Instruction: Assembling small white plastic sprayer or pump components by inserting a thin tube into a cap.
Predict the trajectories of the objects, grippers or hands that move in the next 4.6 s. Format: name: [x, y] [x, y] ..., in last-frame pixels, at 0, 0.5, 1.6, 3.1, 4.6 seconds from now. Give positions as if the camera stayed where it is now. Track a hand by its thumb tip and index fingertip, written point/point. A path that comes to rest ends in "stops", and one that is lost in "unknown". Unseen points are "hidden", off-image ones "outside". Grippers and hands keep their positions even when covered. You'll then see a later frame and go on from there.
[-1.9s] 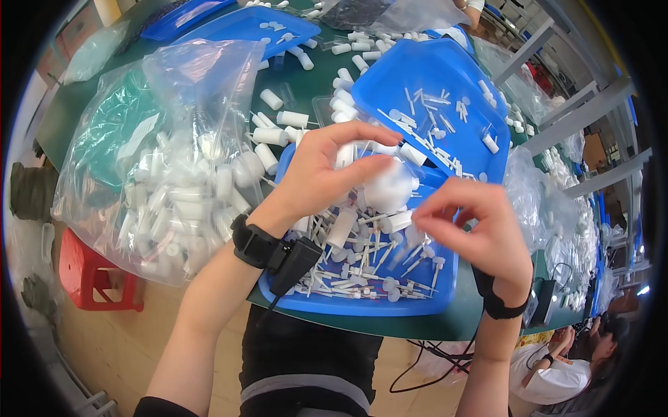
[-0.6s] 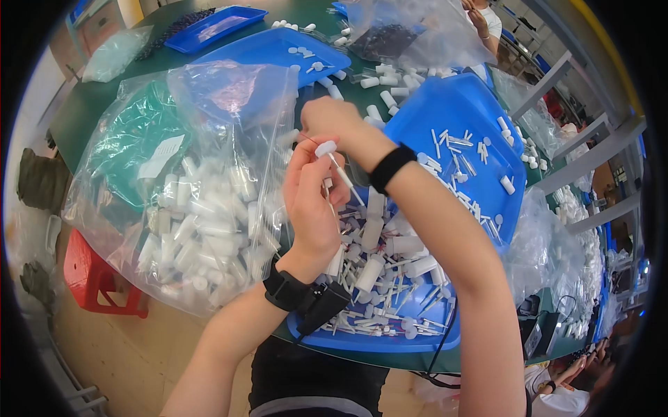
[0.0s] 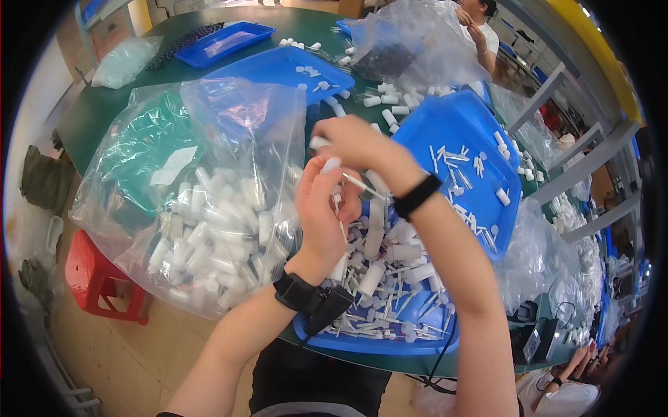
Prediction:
thin white stem with round head: [350, 177] [374, 175] [407, 203] [405, 223] hidden
white cylindrical cap: [320, 143] [419, 200] [445, 207] [422, 226] hidden
left hand: [333, 166]/[341, 162] [361, 170]/[362, 159] [402, 212]/[393, 200] [404, 237]/[401, 220] [402, 209]/[412, 195]
right hand: [325, 152]/[321, 138] [419, 214]/[418, 193] [442, 208]/[433, 204] [432, 236]/[436, 218] [441, 213]/[442, 207]

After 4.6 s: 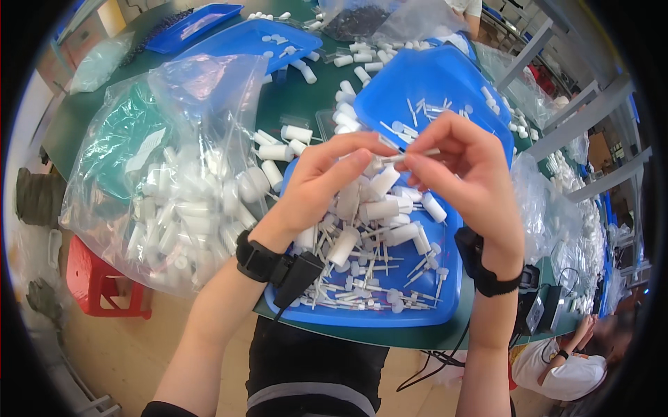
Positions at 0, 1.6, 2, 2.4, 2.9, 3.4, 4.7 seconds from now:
thin white stem with round head: [400, 157] [368, 138] [370, 161] [369, 161] hidden hidden hidden
white cylindrical cap: hidden [414, 144] [398, 168] [393, 169] hidden hidden hidden
thin white tube: hidden hidden hidden hidden [416, 276] [411, 111] hidden
left hand: [372, 160]/[384, 145] [355, 148]/[352, 129] [369, 165]/[371, 156] [372, 168]/[371, 155] [383, 200]/[397, 181] [367, 186]/[367, 171] [344, 144]/[344, 126]
right hand: [416, 160]/[418, 154] [423, 160]/[421, 135] [414, 185]/[415, 158] [409, 181]/[415, 158] [427, 267]/[446, 269] [395, 78]/[400, 85] [426, 145]/[420, 126]

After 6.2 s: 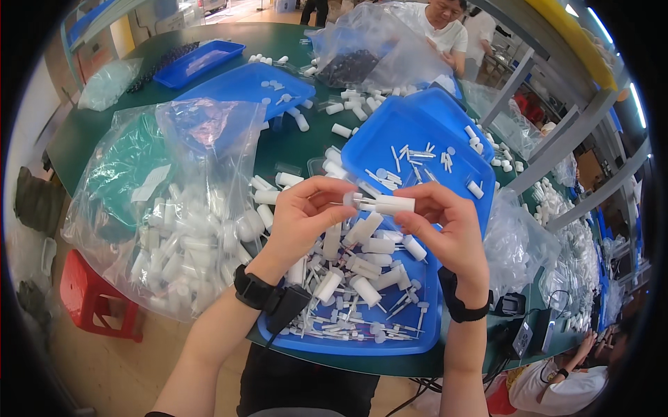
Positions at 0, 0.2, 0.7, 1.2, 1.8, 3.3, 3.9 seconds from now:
thin white stem with round head: [362, 201] [356, 206] [350, 205] [345, 208] hidden hidden hidden
white cylindrical cap: [395, 205] [381, 209] [370, 209] [365, 211] [333, 213] hidden hidden
thin white stem with round head: hidden hidden hidden [399, 306] [408, 251] [287, 162] [353, 192]
white cylindrical cap: hidden hidden hidden hidden hidden [307, 104] [420, 194]
left hand: [348, 214]/[351, 187] [353, 219]/[357, 195] [355, 220]/[355, 197] [348, 218]/[346, 203] [349, 224]/[354, 205] [273, 166]/[285, 156] [333, 199]/[340, 176]
right hand: [397, 218]/[398, 198] [389, 222]/[390, 206] [401, 228]/[401, 220] [406, 305]/[405, 297] [419, 257]/[425, 251] [316, 111]/[316, 107] [422, 204]/[418, 183]

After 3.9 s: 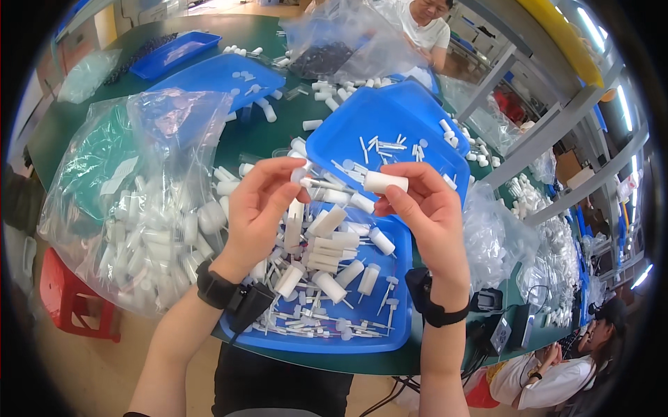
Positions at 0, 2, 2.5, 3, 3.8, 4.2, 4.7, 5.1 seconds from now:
thin white stem with round head: [315, 181] [331, 238] [338, 244] hidden hidden hidden hidden hidden
white cylindrical cap: [386, 183] [346, 249] [352, 257] [343, 250] hidden hidden hidden hidden
thin white stem with round head: [387, 292] [387, 292] [387, 292] [387, 292] [387, 292] [389, 293] [392, 248] [305, 163]
left hand: [295, 189]/[302, 164] [323, 247]/[336, 231] [328, 251]/[341, 236] [337, 260]/[347, 240] unknown

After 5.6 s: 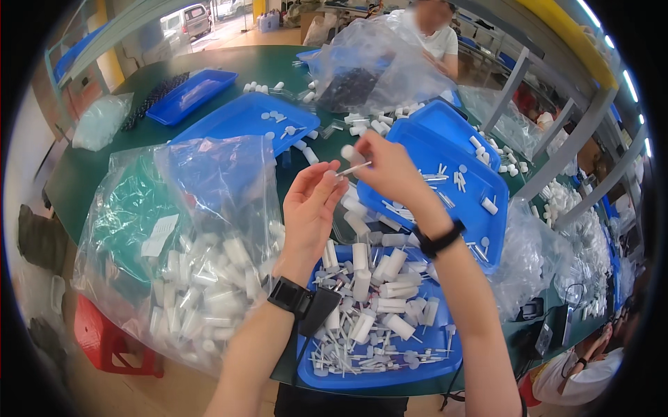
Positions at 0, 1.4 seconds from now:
thin white stem with round head: [350, 171] [381, 213]
white cylindrical cap: [353, 156] [406, 220]
left hand: [327, 176]/[327, 163] [373, 212]/[377, 209]
right hand: [357, 167]/[362, 158] [416, 237]/[418, 210]

